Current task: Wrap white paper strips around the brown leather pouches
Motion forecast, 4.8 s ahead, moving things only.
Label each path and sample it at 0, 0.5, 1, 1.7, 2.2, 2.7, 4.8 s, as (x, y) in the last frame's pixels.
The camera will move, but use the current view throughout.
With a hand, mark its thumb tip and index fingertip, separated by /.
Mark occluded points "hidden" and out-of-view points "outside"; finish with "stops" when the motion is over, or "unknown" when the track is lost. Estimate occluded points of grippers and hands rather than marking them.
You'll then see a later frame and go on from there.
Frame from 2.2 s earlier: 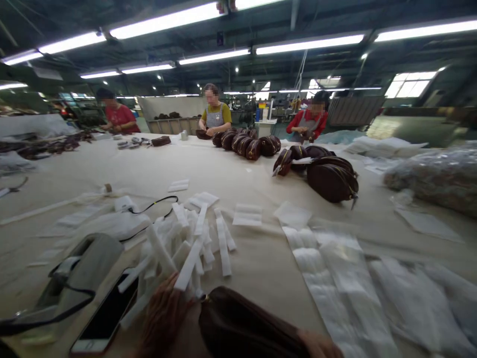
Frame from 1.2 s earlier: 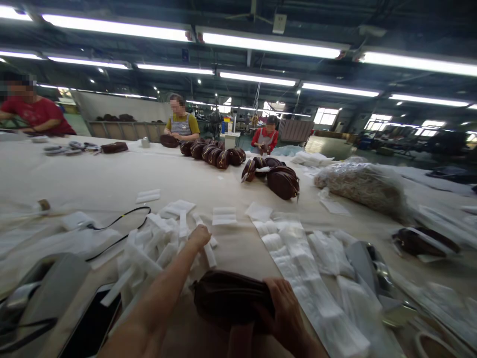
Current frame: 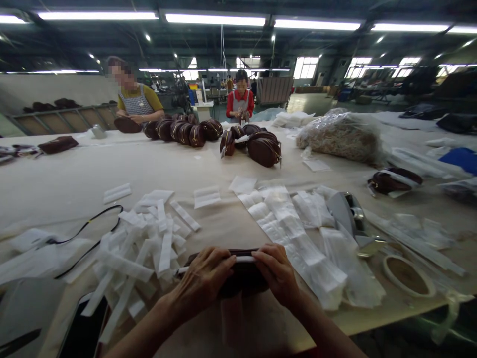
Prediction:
brown leather pouch: (230, 272) (229, 274) (240, 270) (235, 264) hidden hidden (231, 257)
right hand: (260, 263)/(252, 256) (248, 271)/(244, 251) (391, 263)/(390, 259) (281, 207)/(287, 211) (270, 194)/(273, 197) (283, 181)/(285, 183) (236, 342)/(238, 356)

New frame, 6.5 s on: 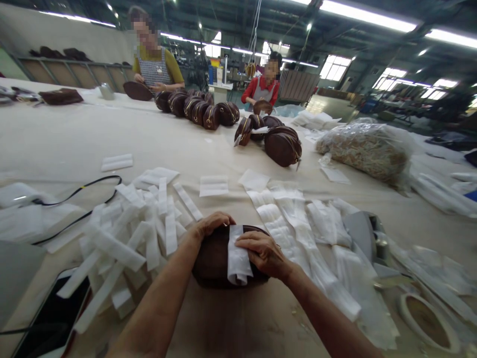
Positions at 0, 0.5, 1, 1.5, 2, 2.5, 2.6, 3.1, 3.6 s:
left hand: (237, 224)/(236, 225) (238, 225)/(234, 228) (239, 231)/(236, 230) (224, 276)/(238, 256) (224, 280)/(242, 262) (226, 285)/(245, 276) stops
right hand: (245, 250)/(234, 247) (241, 277)/(231, 255) (241, 288)/(231, 261) (245, 285)/(231, 260) (243, 286)/(231, 266) (262, 311)/(245, 294) (262, 331)/(244, 315) (254, 321)/(237, 302) (241, 350)/(231, 352)

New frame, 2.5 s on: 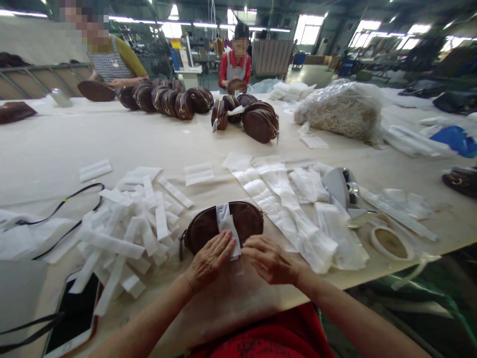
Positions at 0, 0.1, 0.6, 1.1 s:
right hand: (254, 264)/(237, 254) (257, 279)/(240, 271) (252, 275)/(235, 265) (239, 293)/(233, 299)

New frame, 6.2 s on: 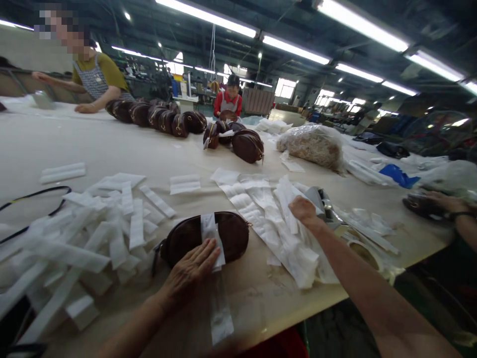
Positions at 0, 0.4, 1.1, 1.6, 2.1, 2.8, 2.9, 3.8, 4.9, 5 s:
long white paper strip: hidden (247, 272) (220, 264) (210, 268) stops
left hand: (202, 263)/(220, 250) (204, 261)/(219, 250) (203, 262)/(220, 248) (204, 264)/(221, 250) (206, 263)/(216, 247) (217, 267)/(218, 263) (218, 268)/(219, 264) (212, 272)/(222, 264) (214, 268)/(218, 270) (213, 269)/(217, 271)

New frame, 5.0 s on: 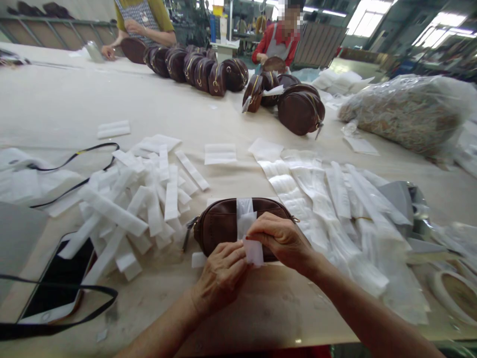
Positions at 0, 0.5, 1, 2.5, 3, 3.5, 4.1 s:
wide white paper wrapper: (248, 229) (246, 227) (250, 227) (261, 233) (260, 235) (256, 235) (243, 231)
left hand: (246, 264)/(251, 267) (244, 264)/(250, 267) (247, 259)/(259, 243) (254, 259)/(259, 246) (253, 259)/(260, 247) (247, 256)/(259, 247) (243, 256)/(255, 245)
right hand: (249, 235)/(248, 242) (241, 223)/(245, 229) (241, 223)/(245, 230) (437, 218)/(433, 218) outside unknown

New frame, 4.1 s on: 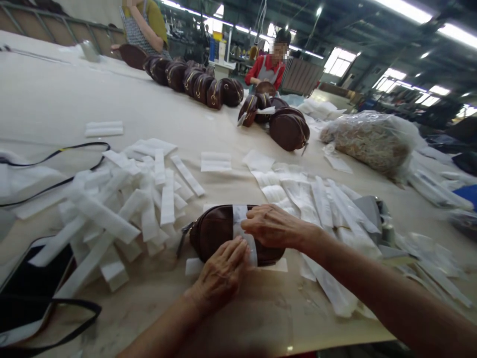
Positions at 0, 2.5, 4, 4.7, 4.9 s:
brown leather pouch: (237, 236) (347, 192) (413, 184) stops
brown leather pouch: (288, 129) (288, 129) (267, 155) (255, 216) (260, 215)
wide white paper wrapper: (244, 235) (341, 178) (419, 180) stops
right hand: (252, 230)/(253, 236) (417, 199)/(411, 201) (292, 147)/(286, 153) (281, 242)/(279, 217) (302, 237)/(287, 214)

